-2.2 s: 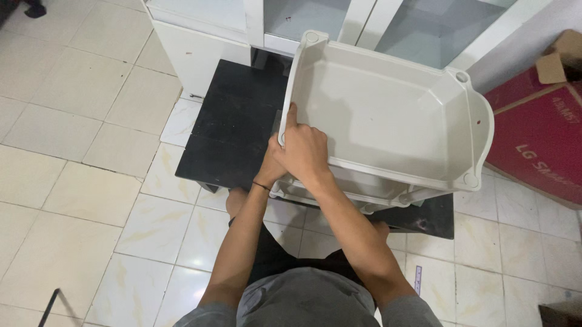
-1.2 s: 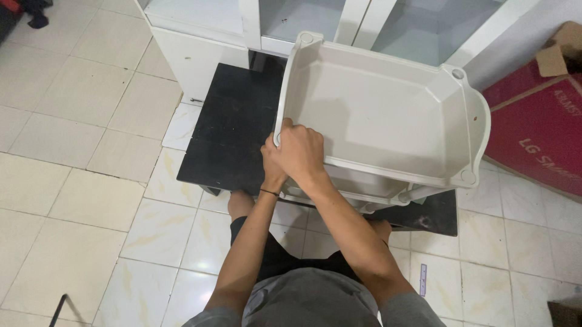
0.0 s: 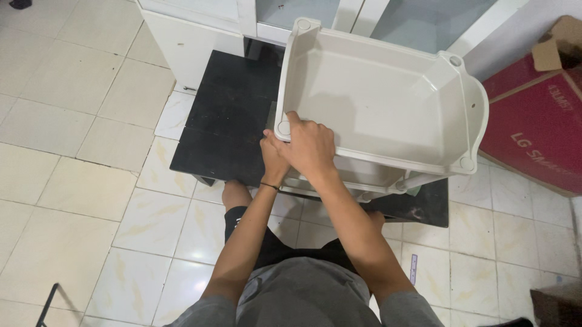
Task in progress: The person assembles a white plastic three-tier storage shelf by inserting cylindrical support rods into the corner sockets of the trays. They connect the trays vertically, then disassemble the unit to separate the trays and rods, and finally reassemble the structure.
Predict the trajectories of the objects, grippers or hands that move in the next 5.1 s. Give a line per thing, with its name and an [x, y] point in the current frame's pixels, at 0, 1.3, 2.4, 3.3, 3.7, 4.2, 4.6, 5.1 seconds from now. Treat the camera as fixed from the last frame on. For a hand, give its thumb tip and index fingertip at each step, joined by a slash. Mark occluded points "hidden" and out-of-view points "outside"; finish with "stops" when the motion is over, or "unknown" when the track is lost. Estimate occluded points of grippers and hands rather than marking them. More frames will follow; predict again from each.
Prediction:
white plastic three-tier shelf: [368, 118] [366, 123] [349, 118] [343, 127] [347, 130] stops
left hand: [295, 134]/[291, 137] [323, 136]/[320, 147] [318, 124]/[291, 118] [314, 156]/[293, 151] [330, 160]/[305, 153] [320, 167]/[297, 158] [325, 158]/[301, 153] [329, 158]/[307, 154]
right hand: [265, 134]/[290, 123] [323, 162]/[325, 137] [337, 167]/[331, 158] [310, 171]/[314, 168] [318, 168]/[322, 167] [315, 185]/[319, 186] [319, 178]/[322, 178] [319, 172]/[322, 171]

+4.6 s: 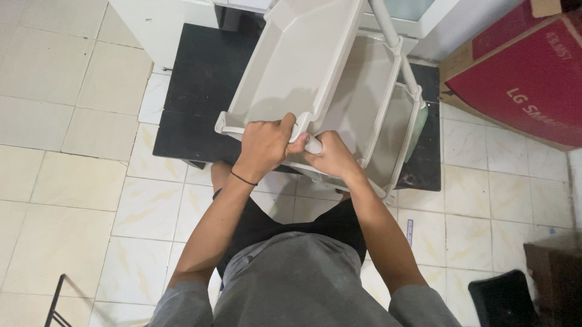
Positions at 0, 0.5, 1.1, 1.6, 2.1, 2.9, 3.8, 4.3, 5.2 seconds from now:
white plastic three-tier shelf: [332, 102] [333, 103] [333, 99] [335, 99] [334, 101] [326, 89] [320, 70] [313, 69] [311, 93]
left hand: [311, 135]/[286, 131] [315, 135]/[292, 132] [296, 118]/[288, 127] [295, 116]/[285, 127] [303, 120]/[287, 126] [323, 118]/[290, 113] [257, 108]/[259, 77] [273, 148]/[228, 116] [237, 80]/[194, 57]
right hand: [308, 156]/[312, 155] [308, 149]/[312, 148] [298, 153]/[302, 152] [307, 148]/[311, 151] [308, 147]/[315, 151] [306, 135]/[308, 141] [248, 122]/[256, 129] [293, 151]/[294, 137] [394, 104]/[393, 113]

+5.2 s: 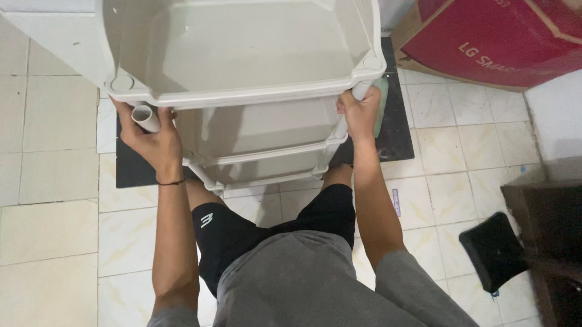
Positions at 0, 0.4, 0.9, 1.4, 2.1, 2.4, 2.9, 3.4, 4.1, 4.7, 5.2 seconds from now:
white plastic three-tier shelf: [253, 95] [260, 105] [263, 137] [271, 133] [262, 137] [259, 136] [258, 136] [256, 135] [257, 135] [252, 133] [249, 135]
left hand: [169, 99]/[113, 86] [179, 73]/[126, 46] [179, 77]/[141, 52] [221, 67]/[170, 19] [360, 46]/[329, 57] [364, 46]/[326, 56] [366, 47]/[327, 59] [365, 53]/[327, 52] [359, 52]/[333, 46] [357, 49]/[327, 42] [348, 41]/[317, 34]
right hand: [342, 87]/[342, 96] [357, 82]/[358, 91] [344, 76]/[349, 81] [339, 87]/[340, 89] [331, 94]/[339, 103] [331, 93]/[334, 100] [330, 97]/[337, 104] [325, 93]/[332, 101] [331, 95]/[328, 101] [338, 91]/[336, 88] [323, 103]/[316, 94]

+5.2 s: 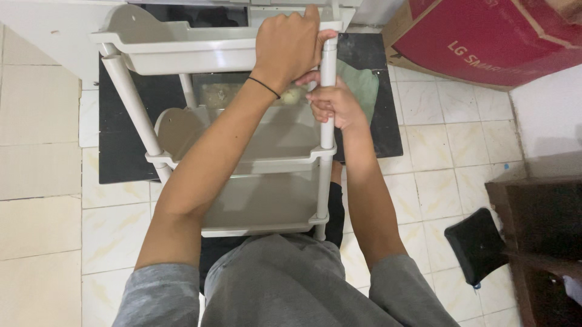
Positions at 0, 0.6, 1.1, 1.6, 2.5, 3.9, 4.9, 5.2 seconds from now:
white plastic three-tier shelf: [235, 129] [232, 128] [234, 129] [236, 130] [251, 131] [249, 67] [268, 64] [271, 62]
left hand: [337, 32]/[306, 24] [337, 32]/[304, 19] [338, 26]/[306, 16] [341, 37]/[309, 33] [190, 42]/[178, 27] [175, 73]/[123, 61] [102, 56]/[108, 37] [115, 32]/[139, 7]
right hand: [311, 96]/[304, 87] [322, 85]/[319, 80] [321, 92]/[321, 85] [322, 98]/[320, 96] [328, 105]/[330, 93] [342, 73]/[346, 68] [254, 156]/[257, 133] [202, 155]/[206, 143]

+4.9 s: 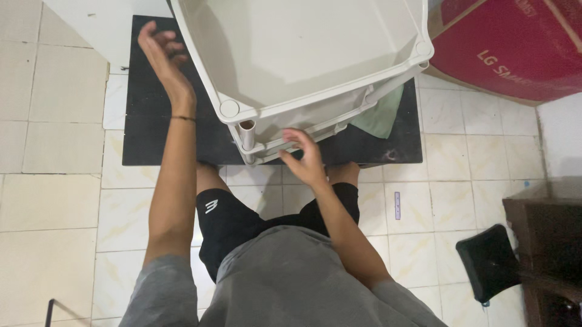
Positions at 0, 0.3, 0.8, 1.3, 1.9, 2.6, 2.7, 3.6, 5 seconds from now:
white plastic three-tier shelf: [305, 64] [307, 62] [302, 60] [276, 56] [294, 74] [264, 76] [270, 77] [272, 79] [256, 88]
left hand: [149, 42]/[154, 23] [162, 20]/outside [174, 19]/[197, 4] [188, 55]/[185, 32] [255, 74]/[238, 58] [313, 115]/[290, 99] [318, 122]/[287, 112] [329, 140]/[301, 124] [309, 140]/[304, 135]
right hand: [280, 152]/[285, 131] [231, 146]/[236, 135] [269, 133]/[270, 133] [316, 117]/[318, 108] [343, 139]/[337, 147] [335, 139]/[328, 133] [336, 136]/[331, 133] [333, 87]/[338, 86] [342, 86]/[340, 94]

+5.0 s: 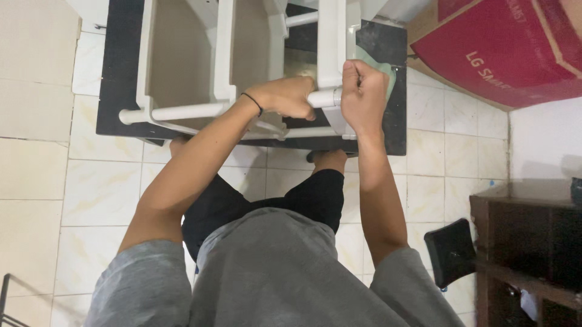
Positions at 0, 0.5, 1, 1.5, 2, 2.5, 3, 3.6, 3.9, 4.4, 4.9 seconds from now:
white plastic three-tier shelf: [250, 55] [250, 54] [248, 56] [247, 55] [246, 55] [256, 52] [272, 32] [258, 39] [250, 47] [248, 61] [261, 63]
left hand: [305, 116]/[299, 111] [310, 106]/[308, 99] [306, 125]/[300, 120] [307, 119]/[301, 114] [304, 114]/[299, 108] [220, 36]/[194, 13] [244, 50]/[239, 49] [258, 105]/[238, 80] [267, 116]/[241, 99] [267, 123]/[246, 106] [313, 126]/[316, 113]
right hand: [348, 61]/[344, 70] [354, 59]/[351, 75] [369, 52]/[364, 59] [369, 53]/[363, 60] [348, 74]/[342, 74] [340, 85]/[346, 79] [375, 71]/[379, 55] [354, 135]/[357, 119] [350, 70]/[362, 20] [362, 46]/[364, 22] [375, 81]/[395, 47]

